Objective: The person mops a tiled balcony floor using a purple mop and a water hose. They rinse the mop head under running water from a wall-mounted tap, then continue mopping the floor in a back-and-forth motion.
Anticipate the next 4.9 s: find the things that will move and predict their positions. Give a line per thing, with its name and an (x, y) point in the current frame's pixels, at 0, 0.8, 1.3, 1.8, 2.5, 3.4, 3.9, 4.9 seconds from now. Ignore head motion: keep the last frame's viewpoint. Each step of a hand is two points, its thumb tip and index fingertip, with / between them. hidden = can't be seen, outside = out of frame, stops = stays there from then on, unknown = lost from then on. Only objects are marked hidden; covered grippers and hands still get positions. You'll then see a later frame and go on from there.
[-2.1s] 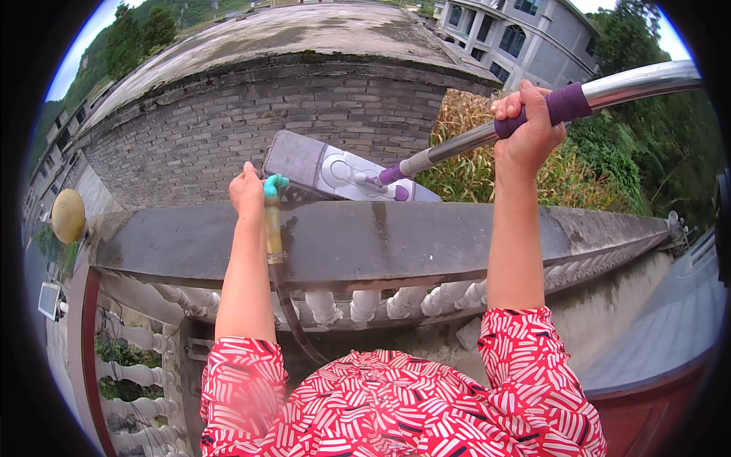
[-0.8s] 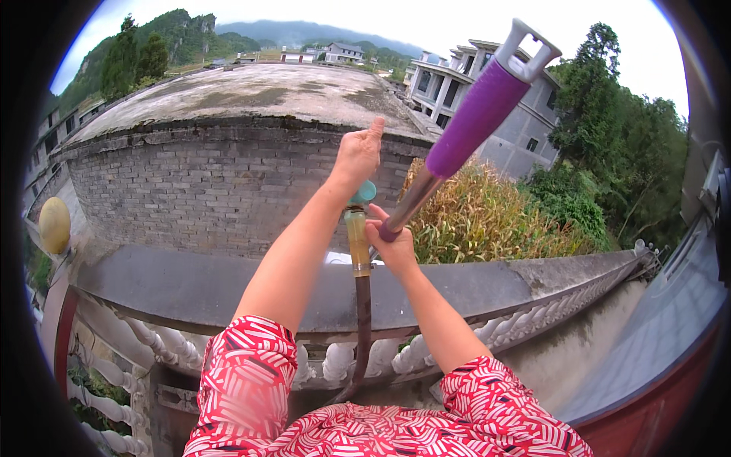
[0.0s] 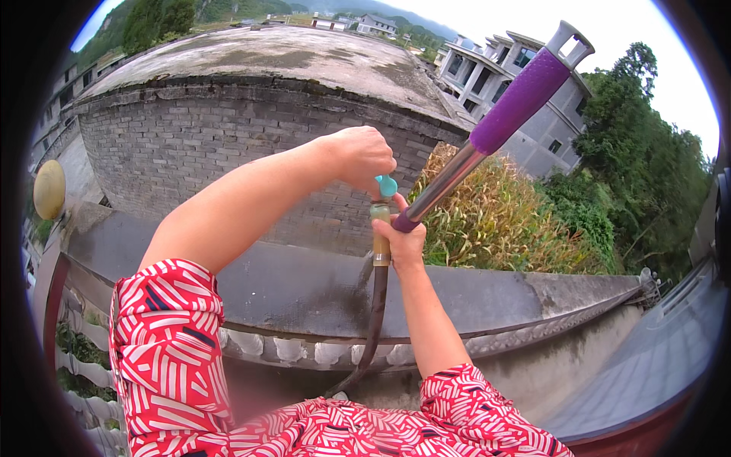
purple flat mop with metal handle: (428, 199) (423, 204) (454, 190) (434, 175) (409, 177) (359, 186) (393, 181) (394, 183)
dark water hose with turquoise tap: (382, 254) (379, 269) (319, 258) (285, 202) (273, 181) (295, 209) (290, 215) (276, 212)
left hand: (371, 197)/(364, 170) (383, 236)/(349, 224) (319, 263)/(322, 287) (283, 202)/(280, 242) (271, 173)/(266, 208) (294, 206)/(288, 241) (286, 211)/(281, 243) (280, 211)/(274, 240)
right hand: (373, 224)/(393, 196) (377, 218)/(392, 201) (433, 187)/(435, 196) (475, 115)/(476, 126) (443, 106)/(444, 117) (405, 128)/(405, 137) (443, 122)/(443, 132) (435, 123)/(441, 133)

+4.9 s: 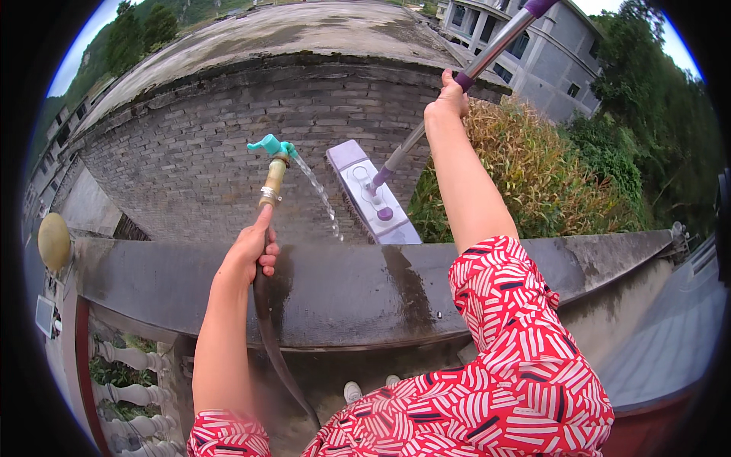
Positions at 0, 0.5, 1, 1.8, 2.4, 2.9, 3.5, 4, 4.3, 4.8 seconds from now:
purple flat mop with metal handle: (407, 146) (472, 169) (588, 266) (567, 336) (547, 345) (541, 329) (535, 328) (523, 310) (513, 285) (490, 249)
dark water hose with turquoise tap: (267, 206) (254, 199) (318, 182) (413, 197) (439, 200) (392, 176) (471, 211) (485, 241) (503, 262) (425, 204)
left hand: (270, 205)/(270, 238) (257, 192)/(258, 226) (325, 170)/(314, 211) (420, 190)/(395, 233) (457, 221)/(437, 229) (415, 195)/(400, 189) (482, 239)/(470, 230) (490, 276)/(482, 261) (504, 294)/(500, 278) (428, 206)/(413, 232)
right hand: (445, 70)/(454, 82) (600, 104)/(594, 122) (702, 254)/(690, 263) (591, 373)/(600, 364) (555, 393)/(565, 388) (552, 396)/(561, 392) (524, 394)/(518, 379) (533, 324)/(512, 328) (524, 272)/(509, 299) (502, 259)/(496, 281)

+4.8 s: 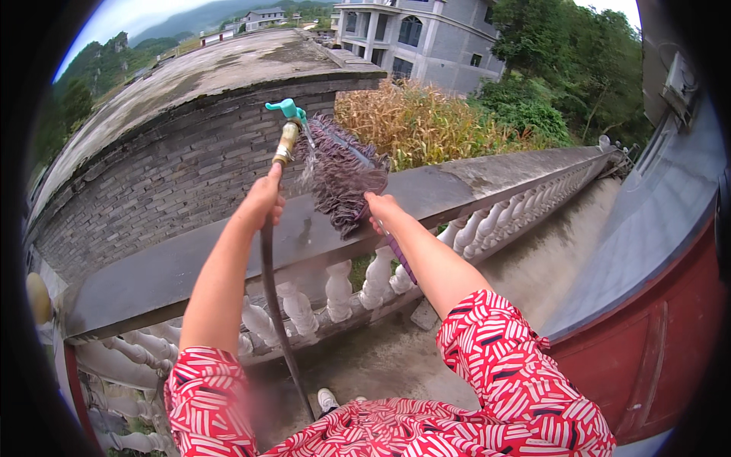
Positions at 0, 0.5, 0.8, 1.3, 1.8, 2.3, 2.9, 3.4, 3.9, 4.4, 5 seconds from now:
purple flat mop with metal handle: (354, 189) (278, 161) (262, 164) (256, 167) (262, 179) (266, 178) (268, 163) (272, 156) (267, 162) (265, 164) (262, 169)
dark water hose with turquoise tap: (279, 166) (217, 120) (216, 153) (210, 167) (218, 177) (219, 183) (222, 194) (229, 205) (221, 207) (219, 173) (220, 173)
left hand: (278, 165)/(280, 190) (216, 116)/(213, 144) (211, 150)/(213, 181) (210, 167)/(205, 186) (222, 181)/(216, 196) (222, 188)/(217, 201) (225, 197)/(219, 210) (231, 209)/(225, 220) (223, 213)/(218, 223) (222, 175)/(217, 188) (224, 176)/(219, 188)
right hand: (367, 193)/(371, 213) (289, 165)/(293, 179) (272, 164)/(276, 178) (266, 172)/(272, 185) (264, 177)/(270, 190) (270, 178)/(275, 188) (276, 174)/(279, 184) (279, 170)/(281, 181) (278, 169)/(280, 180) (273, 172)/(279, 184) (269, 178)/(279, 189)

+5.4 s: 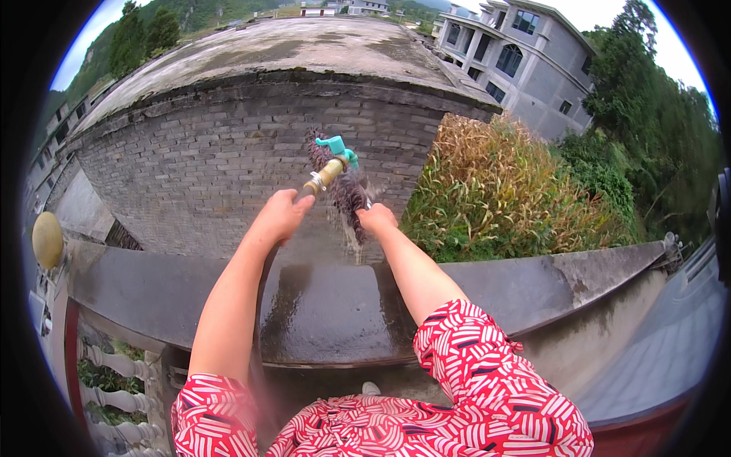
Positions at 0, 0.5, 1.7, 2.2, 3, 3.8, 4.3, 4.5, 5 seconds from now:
purple flat mop with metal handle: (349, 194) (348, 200) (335, 190) (322, 184) (297, 187) (313, 187) (321, 187) (328, 183) (330, 182)
dark water hose with turquoise tap: (310, 191) (296, 200) (277, 164) (252, 134) (213, 120) (250, 136) (260, 153) (258, 156) (282, 122)
left hand: (312, 198)/(298, 210) (300, 211)/(286, 223) (279, 170)/(266, 182) (250, 140)/(236, 152) (216, 123)/(203, 139) (250, 142)/(235, 155) (259, 161)/(243, 175) (261, 162)/(245, 177) (284, 127)/(266, 143)
right hand: (358, 212)/(372, 214) (353, 212)/(367, 213) (349, 215)/(362, 214) (341, 218)/(356, 214) (333, 232)/(346, 209) (340, 224)/(353, 212) (341, 219)/(355, 212) (346, 216)/(360, 212) (350, 212)/(361, 213)

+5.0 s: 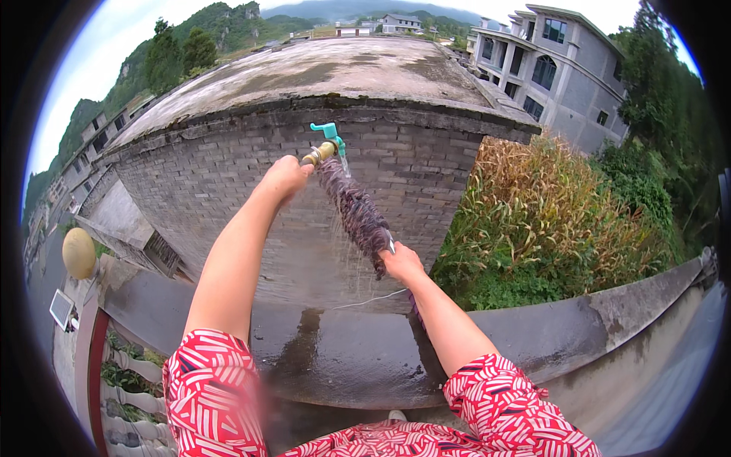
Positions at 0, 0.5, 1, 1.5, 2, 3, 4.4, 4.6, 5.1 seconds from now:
purple flat mop with metal handle: (363, 219) (377, 215) (365, 214) (362, 214) (357, 211) (352, 214) (370, 211) (369, 211) (379, 207)
dark water hose with turquoise tap: (310, 161) (320, 155) (311, 153) (291, 149) (284, 148) (273, 148) (298, 139) (298, 140) (308, 149)
left hand: (312, 167)/(295, 183) (322, 160)/(307, 175) (314, 160)/(302, 171) (295, 151)/(283, 168) (285, 152)/(275, 165) (275, 149)/(264, 164) (299, 143)/(286, 160) (300, 143)/(286, 160) (309, 153)/(294, 169)
right hand: (383, 251)/(395, 251) (395, 239)/(396, 255) (384, 241)/(386, 259) (392, 247)/(394, 260) (392, 252)/(394, 264) (392, 258)/(396, 268) (399, 249)/(400, 259) (398, 249)/(399, 259) (404, 245)/(404, 255)

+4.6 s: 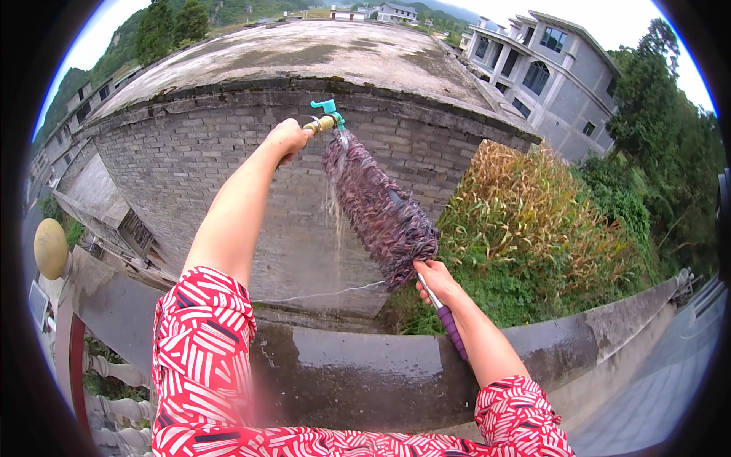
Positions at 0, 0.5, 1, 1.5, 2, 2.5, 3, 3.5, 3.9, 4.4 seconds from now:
purple flat mop with metal handle: (385, 217) (394, 214) (397, 213) (405, 211) (416, 210) (415, 213) (420, 219) (424, 221) (427, 221) (438, 222)
dark water hose with turquoise tap: (311, 128) (321, 140) (323, 153) (326, 164) (341, 169) (346, 165) (361, 182) (370, 200) (371, 213) (379, 233)
left hand: (312, 132)/(294, 151) (321, 145)/(303, 162) (323, 157)/(305, 173) (325, 168)/(308, 182) (340, 174)/(323, 188) (346, 171)/(329, 183) (358, 187)/(342, 196) (368, 204)/(351, 214) (370, 218)/(351, 227) (376, 240)/(355, 251)
right hand: (416, 261)/(413, 271) (421, 257)/(417, 267) (423, 256)/(420, 267) (430, 255)/(427, 269) (436, 252)/(433, 267) (433, 253)/(429, 266) (436, 253)/(431, 266) (438, 250)/(435, 264) (439, 249)/(437, 263) (444, 249)/(440, 264)

